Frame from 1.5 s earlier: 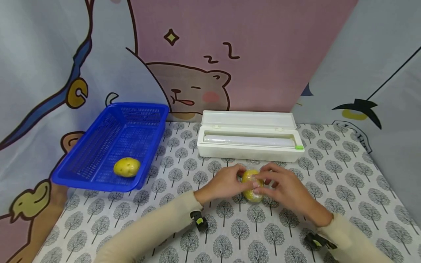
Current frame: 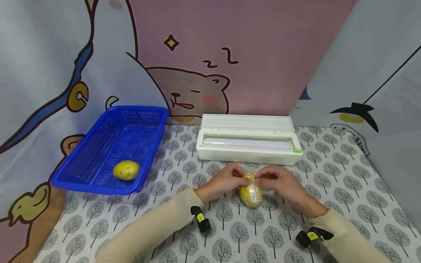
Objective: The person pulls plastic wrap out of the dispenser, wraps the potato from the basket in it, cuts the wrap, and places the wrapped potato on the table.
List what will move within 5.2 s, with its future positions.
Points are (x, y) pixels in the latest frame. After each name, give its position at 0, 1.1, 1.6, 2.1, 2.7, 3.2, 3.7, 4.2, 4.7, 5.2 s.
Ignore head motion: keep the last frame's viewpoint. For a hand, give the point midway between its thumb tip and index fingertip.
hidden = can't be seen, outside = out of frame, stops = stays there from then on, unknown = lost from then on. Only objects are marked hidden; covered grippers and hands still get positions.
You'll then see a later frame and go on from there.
yellow potato: (251, 191) (250, 192) (250, 193) (251, 193) (251, 193) (250, 193) (249, 193) (248, 192) (250, 191) (277, 189)
clear plastic wrap sheet: (251, 188) (250, 190) (250, 191) (251, 193) (251, 193) (250, 193) (249, 191) (248, 191) (250, 190) (276, 188)
left hand: (253, 180) (251, 178) (254, 178) (256, 185) (255, 186) (254, 186) (247, 186) (246, 187) (245, 183) (221, 165)
right hand: (260, 179) (256, 175) (254, 188) (257, 189) (258, 191) (255, 196) (258, 195) (254, 195) (255, 195) (283, 191)

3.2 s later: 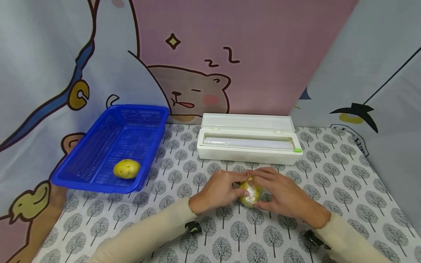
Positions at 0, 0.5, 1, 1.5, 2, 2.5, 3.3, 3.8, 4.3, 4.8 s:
yellow potato: (251, 192) (250, 192) (249, 191) (251, 190) (277, 189) (318, 183) (334, 176) (337, 177) (342, 179) (342, 179)
clear plastic wrap sheet: (251, 192) (250, 191) (249, 190) (250, 189) (276, 187) (318, 182) (334, 175) (338, 176) (342, 177) (342, 177)
left hand: (254, 185) (248, 186) (247, 186) (245, 183) (221, 164) (197, 158) (198, 150) (202, 145) (206, 142) (203, 141)
right hand: (255, 195) (259, 195) (254, 194) (256, 195) (283, 190) (324, 183) (344, 176) (318, 156) (301, 148) (296, 147)

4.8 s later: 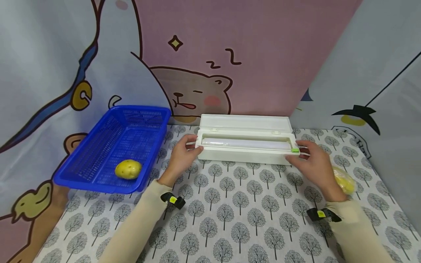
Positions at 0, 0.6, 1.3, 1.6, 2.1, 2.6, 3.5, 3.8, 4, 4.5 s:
left hand: (205, 142) (212, 144) (217, 143) (217, 143) (217, 144) (216, 143) (216, 137) stops
right hand: (298, 149) (292, 145) (282, 147) (282, 148) (282, 149) (281, 148) (281, 141) (284, 141) (284, 141) (288, 138)

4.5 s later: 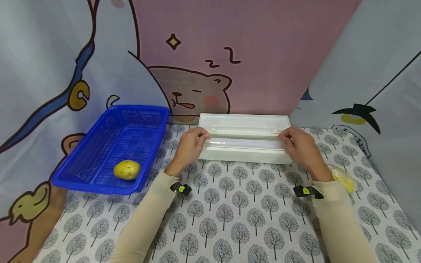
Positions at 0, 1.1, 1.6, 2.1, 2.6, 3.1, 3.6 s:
clear plastic wrap sheet: (245, 141) (246, 138) (245, 137) (245, 137) (244, 135) (246, 128) (246, 122)
left hand: (214, 136) (210, 129) (209, 131) (211, 132) (209, 130) (210, 119) (209, 108)
right hand: (287, 137) (293, 130) (289, 137) (288, 137) (288, 134) (290, 124) (293, 111)

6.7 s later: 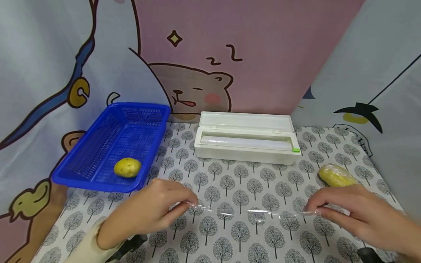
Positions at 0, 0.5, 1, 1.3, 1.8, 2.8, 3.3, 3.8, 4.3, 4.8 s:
clear plastic wrap sheet: (250, 190) (245, 194) (244, 197) stops
left hand: (199, 206) (205, 235) (203, 239) (205, 238) (204, 236) (188, 202) (153, 165) (138, 140) (139, 158) (137, 170)
right hand: (317, 214) (297, 244) (293, 248) (291, 246) (298, 248) stops

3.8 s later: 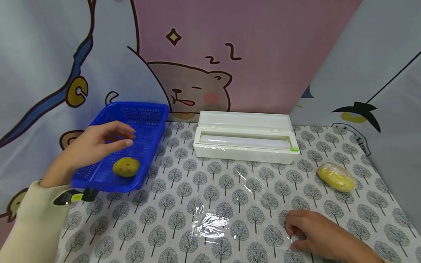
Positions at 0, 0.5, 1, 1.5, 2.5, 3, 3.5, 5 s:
yellow potato: (126, 167) (126, 167) (126, 171) (126, 173) (129, 172) (130, 171) (129, 167) (164, 161)
left hand: (136, 139) (138, 158) (136, 169) (132, 172) (136, 171) (137, 170) (137, 166) (172, 160)

